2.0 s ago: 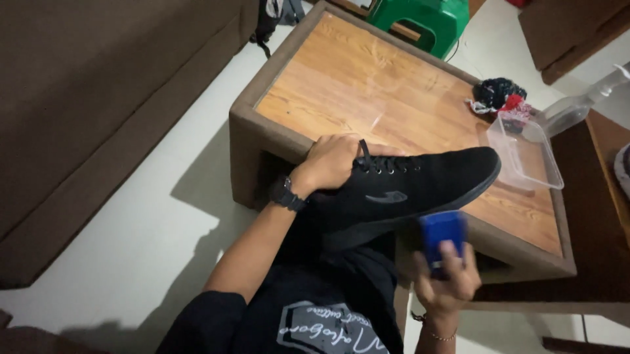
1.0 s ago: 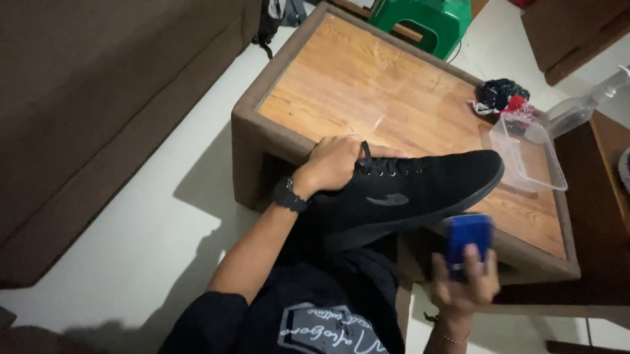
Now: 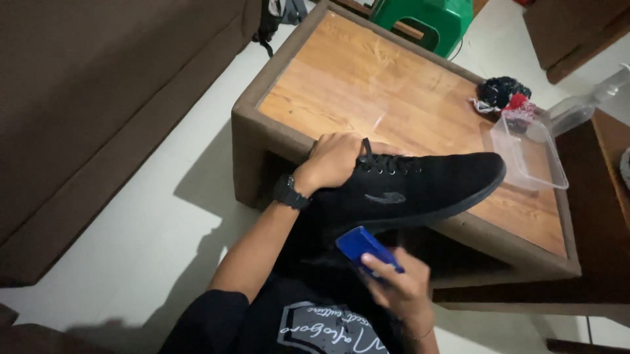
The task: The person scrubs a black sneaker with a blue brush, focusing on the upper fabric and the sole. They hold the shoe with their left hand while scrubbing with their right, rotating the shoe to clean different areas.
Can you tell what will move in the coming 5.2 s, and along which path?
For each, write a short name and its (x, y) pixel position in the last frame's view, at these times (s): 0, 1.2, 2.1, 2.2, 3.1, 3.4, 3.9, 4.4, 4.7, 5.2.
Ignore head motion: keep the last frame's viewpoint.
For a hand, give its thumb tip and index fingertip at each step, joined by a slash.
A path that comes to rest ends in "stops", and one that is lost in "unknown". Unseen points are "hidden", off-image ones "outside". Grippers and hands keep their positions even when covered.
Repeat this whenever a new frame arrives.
blue scrub brush: (368, 253) (412, 243) (385, 245) (453, 227) (523, 147) (579, 147) (475, 194) (490, 195) (513, 174) (426, 232)
left hand: (353, 158)/(357, 160) (367, 158)/(394, 151) (350, 156)/(346, 164) (353, 148)/(348, 163) (355, 151)/(353, 160) (355, 149)/(378, 149) (352, 150)/(348, 158) (351, 153)/(351, 161) (360, 157)/(384, 154) (360, 152)/(381, 150)
right hand: (366, 273)/(364, 253) (401, 256)/(411, 243) (386, 268)/(383, 247) (435, 237)/(464, 214) (518, 155)/(527, 147) (564, 170)/(586, 141) (475, 220)/(476, 203) (497, 227)/(491, 198) (509, 207)/(513, 174) (426, 258)/(421, 234)

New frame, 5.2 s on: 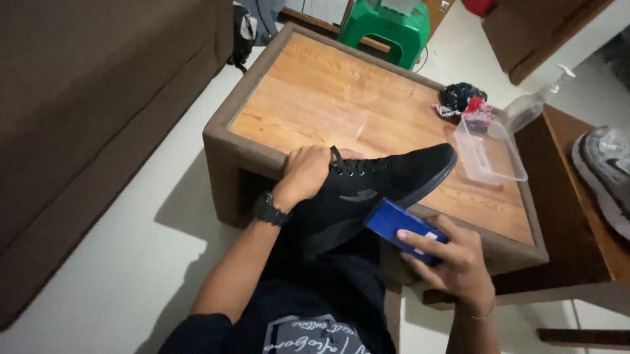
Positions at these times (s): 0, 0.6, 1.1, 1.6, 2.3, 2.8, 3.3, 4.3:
blue scrub brush: (405, 230) (367, 248) (362, 252) (438, 220) (347, 252) (356, 242) (390, 229) (388, 234)
left hand: (335, 161)/(356, 158) (330, 159)/(333, 164) (328, 159)/(328, 166) (332, 160)/(356, 156) (337, 164)/(357, 155) (326, 160)/(328, 165) (328, 158)/(330, 164) (333, 158)/(353, 153)
right hand: (408, 256)/(399, 233) (366, 265)/(366, 253) (363, 273)/(357, 257) (421, 241)/(439, 216) (349, 275)/(343, 251) (353, 271)/(349, 246) (377, 248)/(390, 227) (378, 250)/(386, 233)

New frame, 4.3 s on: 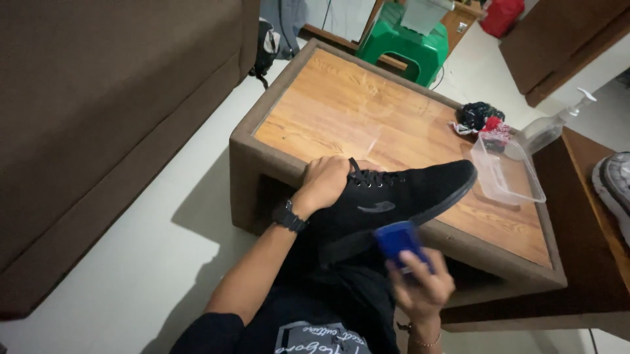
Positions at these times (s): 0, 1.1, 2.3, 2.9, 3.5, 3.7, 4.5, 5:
blue scrub brush: (404, 250) (431, 247) (401, 256) (386, 257) (350, 265) (392, 248) (410, 243) (460, 211)
left hand: (354, 171)/(373, 168) (349, 171)/(359, 174) (349, 171)/(371, 168) (344, 171)/(341, 178) (351, 174)/(373, 173) (350, 172)/(371, 169) stops
right hand: (392, 265)/(402, 249) (411, 265)/(431, 246) (388, 273)/(401, 255) (379, 274)/(386, 257) (348, 285)/(343, 262) (380, 266)/(388, 247) (409, 274)/(411, 241) (453, 249)/(462, 212)

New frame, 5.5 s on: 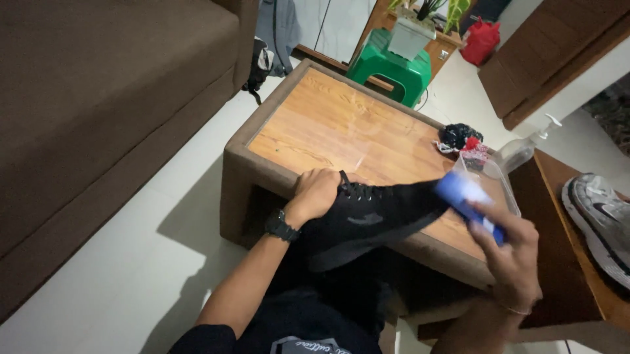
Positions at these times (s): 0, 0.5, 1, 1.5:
blue scrub brush: (470, 205) (480, 199) (469, 199) (497, 174)
right hand: (471, 228)/(469, 207) (502, 223)/(490, 196) (476, 221)/(481, 178) (500, 180)/(515, 176)

